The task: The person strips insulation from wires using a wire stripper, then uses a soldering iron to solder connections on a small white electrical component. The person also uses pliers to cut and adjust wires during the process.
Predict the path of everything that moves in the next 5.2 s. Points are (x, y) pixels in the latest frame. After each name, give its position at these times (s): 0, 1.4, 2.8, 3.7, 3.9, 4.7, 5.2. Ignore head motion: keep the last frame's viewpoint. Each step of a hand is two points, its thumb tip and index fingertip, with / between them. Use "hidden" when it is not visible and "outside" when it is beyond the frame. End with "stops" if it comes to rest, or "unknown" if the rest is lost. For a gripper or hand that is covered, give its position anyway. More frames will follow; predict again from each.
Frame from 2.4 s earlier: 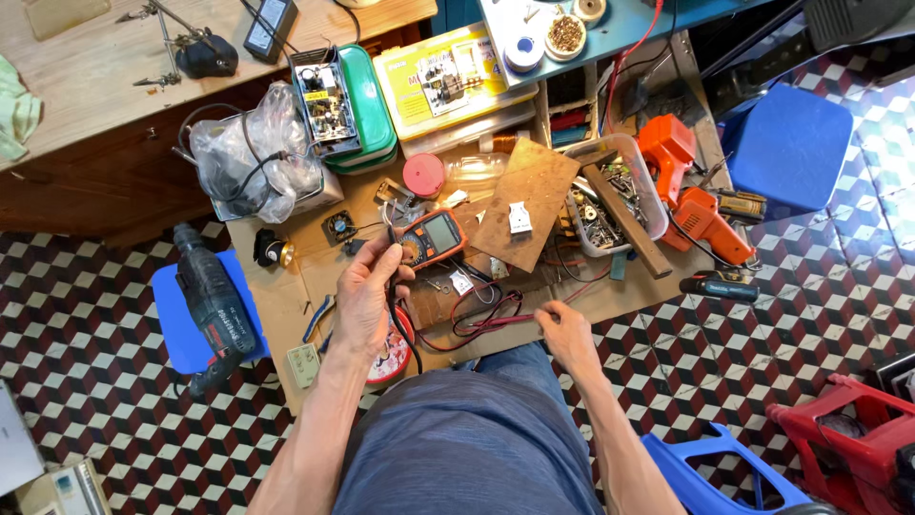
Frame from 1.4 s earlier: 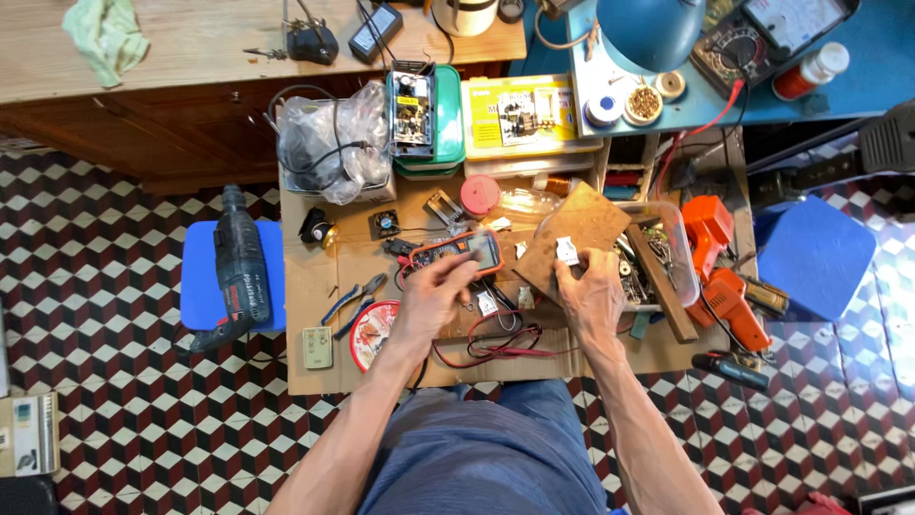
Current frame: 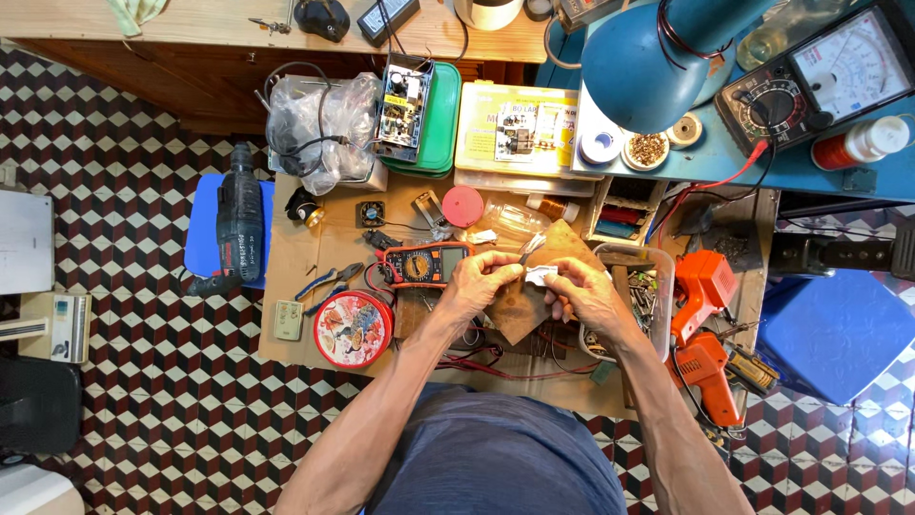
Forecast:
black power cable with exposed wires: (515, 259) (531, 294) (378, 349) (439, 338) (450, 332) (459, 328) (427, 336)
white plastic plug housing half: (540, 275) (552, 287) (424, 275) (555, 279) (555, 291) (546, 301) (544, 304)
white plastic plug housing half: hidden hidden (458, 313) (577, 298) (565, 295) (549, 303) (550, 312)
left hand: (518, 269)/(520, 265) (531, 306)/(533, 301) (414, 297)/(421, 294) (543, 286)/(548, 289) (539, 299)/(543, 301) (540, 307)/(544, 302) (543, 319)/(540, 303)
right hand: (550, 278)/(540, 276) (573, 281)/(555, 287) (455, 319)/(471, 314) (607, 315)/(602, 298) (571, 313)/(579, 280) (567, 320)/(554, 285) (556, 327)/(555, 294)

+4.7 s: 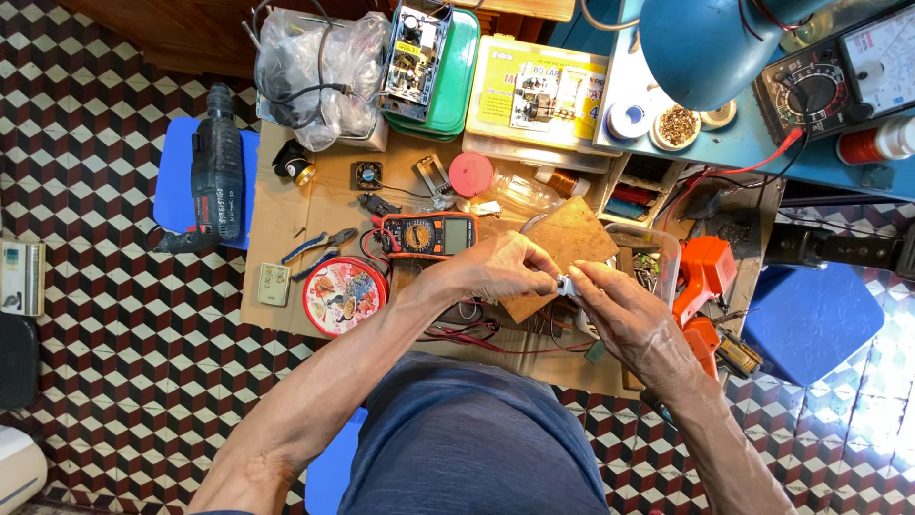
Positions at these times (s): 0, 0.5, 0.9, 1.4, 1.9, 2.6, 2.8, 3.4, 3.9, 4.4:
black power cable with exposed wires: (465, 306) (432, 314) (430, 319) (429, 321) (527, 311) (510, 262) (506, 252) (495, 247) (507, 268) (514, 278)
white plastic plug housing half: (565, 286) (564, 290) (566, 299) (569, 307) (570, 320) (545, 262) (558, 255) (559, 242) stops
white plastic plug housing half: (570, 289) (572, 300) (571, 307) (572, 315) (575, 327) (554, 263) (567, 260) (566, 259) (573, 256) (573, 256)
left hand: (554, 290)/(556, 282) (558, 303)/(555, 285) (552, 313)/(555, 293) (550, 318)/(556, 297) (540, 322)/(550, 308) (518, 265)/(522, 258) (506, 256)/(509, 249) (484, 252)/(492, 256) (492, 268)/(492, 278) (502, 280)/(508, 282)
right hand: (583, 306)/(574, 268) (570, 311)/(572, 277) (569, 320)/(572, 294) (571, 325)/(569, 300) (570, 335)/(562, 316) (553, 269)/(552, 256) (566, 259)/(568, 249) (585, 247)/(596, 231) (538, 267)/(527, 259) (542, 271)/(530, 268)

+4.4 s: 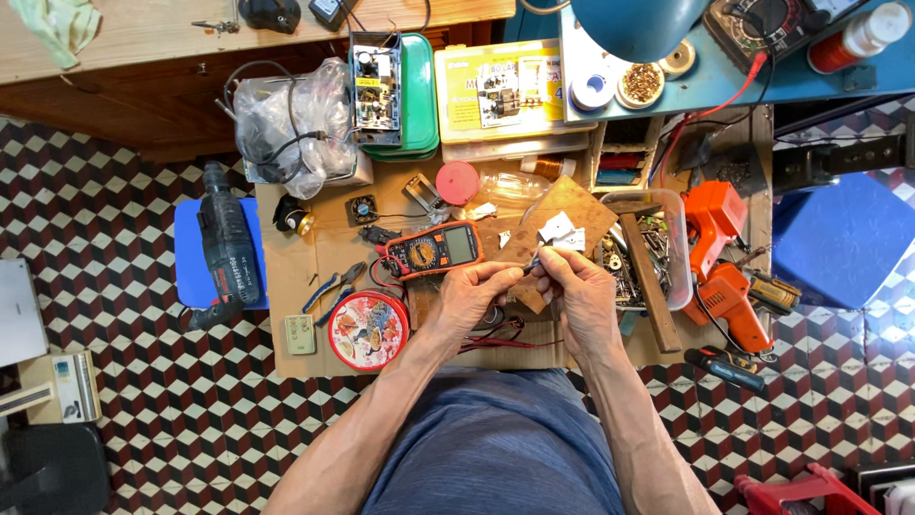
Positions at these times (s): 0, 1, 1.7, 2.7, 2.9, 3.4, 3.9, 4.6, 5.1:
black power cable with exposed wires: (525, 269) (526, 270) (457, 313) (488, 246) (496, 242) (523, 259) (536, 255) (545, 279) (526, 291)
hammer with wooden handle: (646, 279) (646, 279) (646, 279) (713, 270) (779, 257) (729, 177) (692, 198) stops
green-handled utility knife: hidden hidden hidden (663, 239) (663, 239) (663, 239) (631, 219) (688, 267) (685, 261)
left hand: (514, 273)/(521, 274) (518, 274)/(525, 272) (467, 266)/(482, 246) (493, 239)/(493, 235) (505, 237)/(498, 235) (537, 260)/(530, 243) (546, 259)/(545, 243) (554, 231)/(562, 220) (560, 229)/(571, 219)
right hand: (549, 255)/(538, 255) (552, 278)/(542, 276) (611, 347)/(601, 344) (703, 321)/(715, 305) (761, 301)/(782, 284) (729, 220)/(753, 179) (624, 233)/(637, 219) (683, 249)/(664, 241) (685, 272)/(668, 271)

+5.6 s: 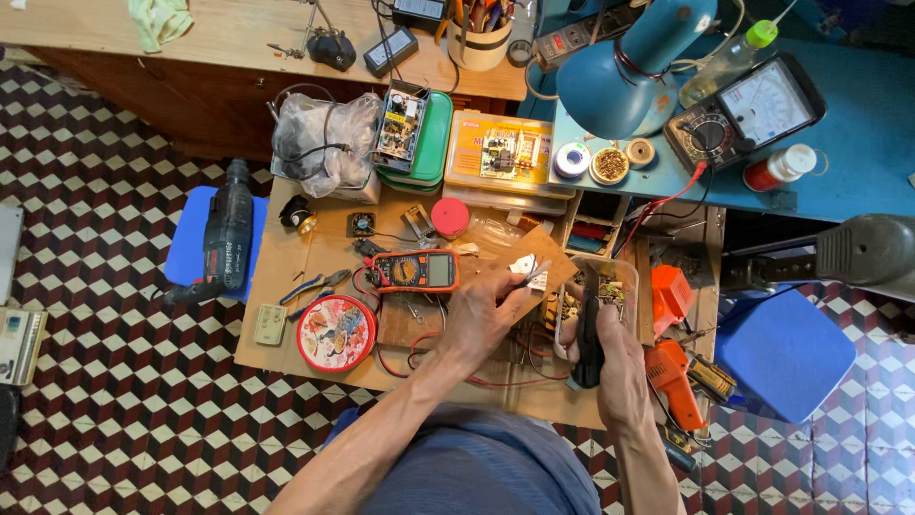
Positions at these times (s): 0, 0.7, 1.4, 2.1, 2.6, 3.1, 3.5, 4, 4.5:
black power cable with exposed wires: (520, 283) (521, 285) (528, 272) (525, 280) (523, 281) (539, 285) (543, 286) (543, 277) (534, 281)
green-handled utility knife: (588, 329) (563, 301) (556, 308) (562, 341) (574, 344) (546, 323) (660, 347) (584, 346) (574, 332)
left hand: (524, 290)/(522, 277) (533, 286)/(527, 268) (531, 274)/(544, 263) (526, 280)/(525, 248) (527, 283)/(527, 246) (539, 287)/(544, 286) (547, 293)/(554, 286) (543, 282)/(548, 273) (539, 284)/(542, 272)
right hand: (608, 303)/(573, 290) (543, 284)/(549, 279) (548, 304)/(555, 264) (550, 298)/(550, 265) (555, 304)/(547, 276) (552, 298)/(554, 275) (665, 309)/(667, 290) (573, 302)/(588, 266) (560, 304)/(573, 266)

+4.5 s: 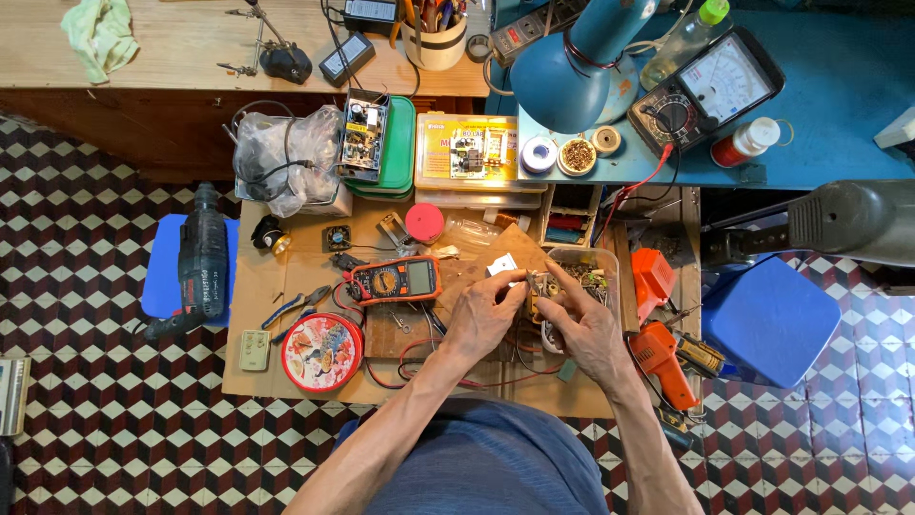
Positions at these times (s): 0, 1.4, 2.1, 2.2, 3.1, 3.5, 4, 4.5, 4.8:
black power cable with exposed wires: (516, 283) (529, 287) (517, 271) (516, 268) (516, 289) (516, 289) (525, 283) (491, 259) (483, 264)
green-handled utility knife: (558, 332) (562, 345) (596, 327) (572, 324) (543, 347) (540, 342) (546, 320) (546, 362) (542, 372)
left hand: (521, 286)/(523, 273) (518, 294)/(527, 285) (513, 279)/(522, 279) (513, 278)/(521, 277) (513, 276)/(516, 282) (512, 273)/(517, 280) (521, 284)/(528, 291) (492, 265)/(497, 261) (477, 266)/(488, 271)
right hand: (543, 304)/(554, 265) (549, 304)/(544, 281) (577, 303)/(591, 283) (558, 305)/(566, 278) (529, 303)/(531, 271) (527, 299)/(531, 269) (538, 289)/(542, 268) (552, 319)/(545, 300) (553, 329)/(542, 323)

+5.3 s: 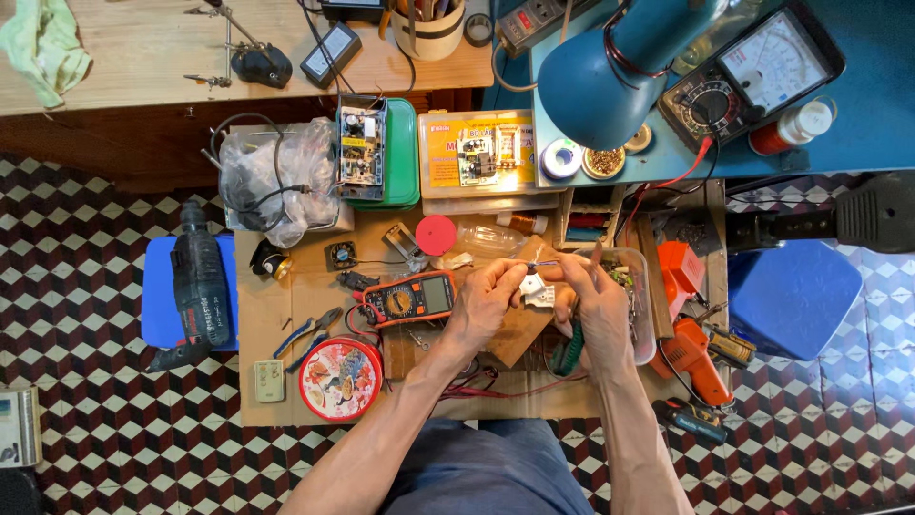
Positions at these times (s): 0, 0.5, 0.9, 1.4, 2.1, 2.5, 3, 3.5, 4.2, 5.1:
black power cable with exposed wires: (528, 267) (554, 210) (551, 211) (552, 215) (494, 317) (496, 322) (497, 319) (554, 263) (557, 262) (539, 260)
green-handled utility knife: (579, 322) (596, 246) (592, 252) (589, 260) (589, 287) (589, 295) (589, 295) (592, 287) (591, 293) (560, 292)
left hand: (524, 265)/(533, 273) (550, 207)/(554, 200) (546, 208)/(550, 204) (547, 211)/(549, 216) (521, 228)/(529, 226) (516, 236)/(527, 253) (523, 244)/(535, 260) (552, 253)/(552, 271) (550, 265)/(560, 272) (530, 260)/(541, 268)
right hand: (569, 267)/(560, 267) (582, 199)/(572, 213) (582, 204)/(565, 215) (578, 214)/(557, 224) (574, 247)/(562, 252) (576, 249)/(568, 275) (573, 257)/(559, 253) (569, 251)/(568, 264) (580, 250)/(572, 258) (550, 279)/(560, 243)

